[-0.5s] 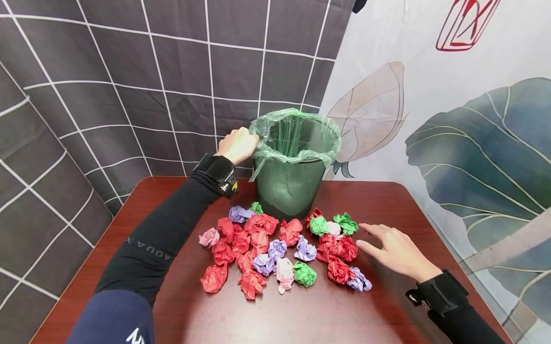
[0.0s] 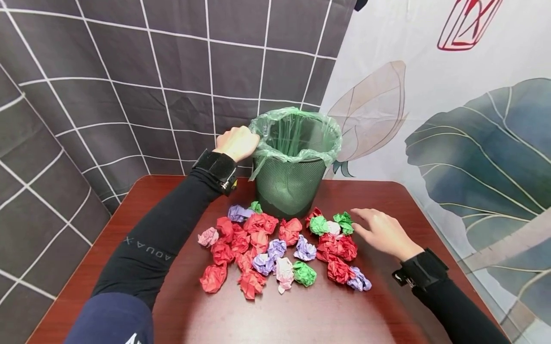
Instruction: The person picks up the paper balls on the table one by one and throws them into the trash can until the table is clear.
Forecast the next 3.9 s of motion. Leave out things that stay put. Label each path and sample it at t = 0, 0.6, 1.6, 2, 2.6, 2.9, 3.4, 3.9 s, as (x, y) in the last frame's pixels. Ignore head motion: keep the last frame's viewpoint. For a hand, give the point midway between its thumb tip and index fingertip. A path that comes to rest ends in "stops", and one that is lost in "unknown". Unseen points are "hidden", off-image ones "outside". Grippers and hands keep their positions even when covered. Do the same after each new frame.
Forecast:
green crumpled paper ball: (343, 223) (343, 222) (347, 220) (353, 208) (370, 142) (349, 122) (312, 126) hidden
right hand: (357, 220) (341, 222) (346, 221) (352, 208) (367, 138) (345, 117) (309, 125) (309, 132)

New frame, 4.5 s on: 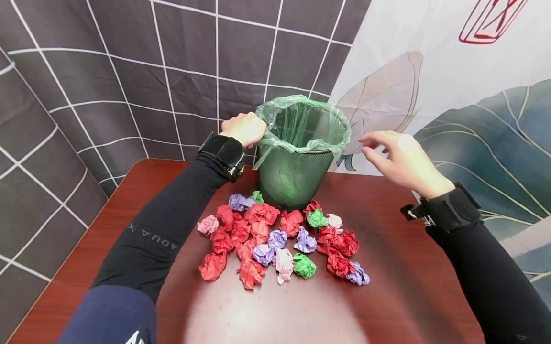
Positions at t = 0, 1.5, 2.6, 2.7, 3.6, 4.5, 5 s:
purple crumpled paper ball: (358, 274) (355, 270) (357, 266) (358, 264) (366, 255) (366, 222) (373, 172)
right hand: (366, 146) (357, 270) (353, 268) (355, 267) (365, 258) (367, 223) (375, 173)

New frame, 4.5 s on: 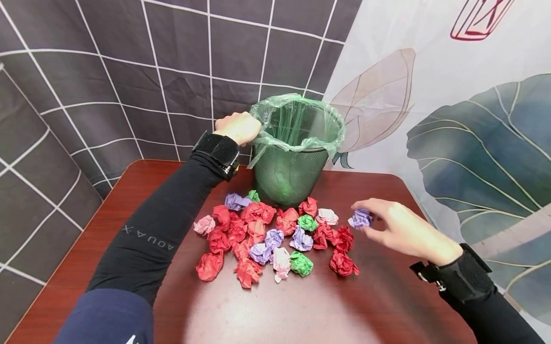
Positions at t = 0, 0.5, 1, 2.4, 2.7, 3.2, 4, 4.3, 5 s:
purple crumpled paper ball: (361, 219) (366, 169) (362, 137) (319, 117) hidden hidden hidden hidden hidden
right hand: (362, 220) (369, 170) (363, 137) (318, 114) (316, 118) (341, 131) (363, 198) (364, 214) (352, 237)

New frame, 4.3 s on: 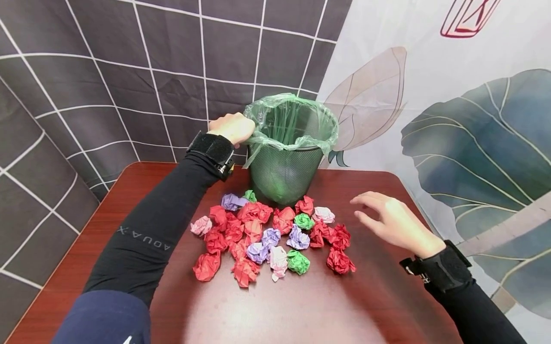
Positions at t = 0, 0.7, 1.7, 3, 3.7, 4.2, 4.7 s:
red crumpled paper ball: (339, 236) (339, 236) (339, 235) (351, 217) (352, 176) (349, 139) (323, 117)
right hand: (359, 211) (347, 234) (341, 240) (356, 220) (359, 178) (355, 140) (328, 118)

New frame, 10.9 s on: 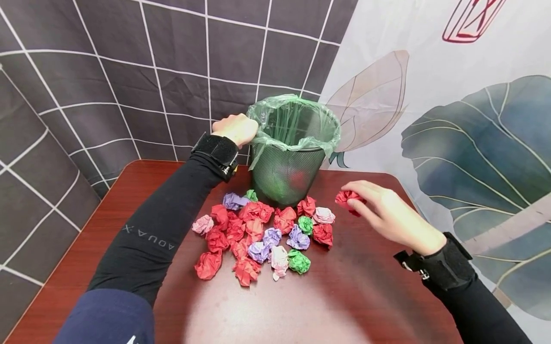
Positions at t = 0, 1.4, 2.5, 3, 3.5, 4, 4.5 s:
red crumpled paper ball: (349, 201) (325, 110) hidden hidden hidden hidden hidden
right hand: (349, 201) (324, 104) (344, 140) (336, 206) (330, 231) (325, 239) (325, 239)

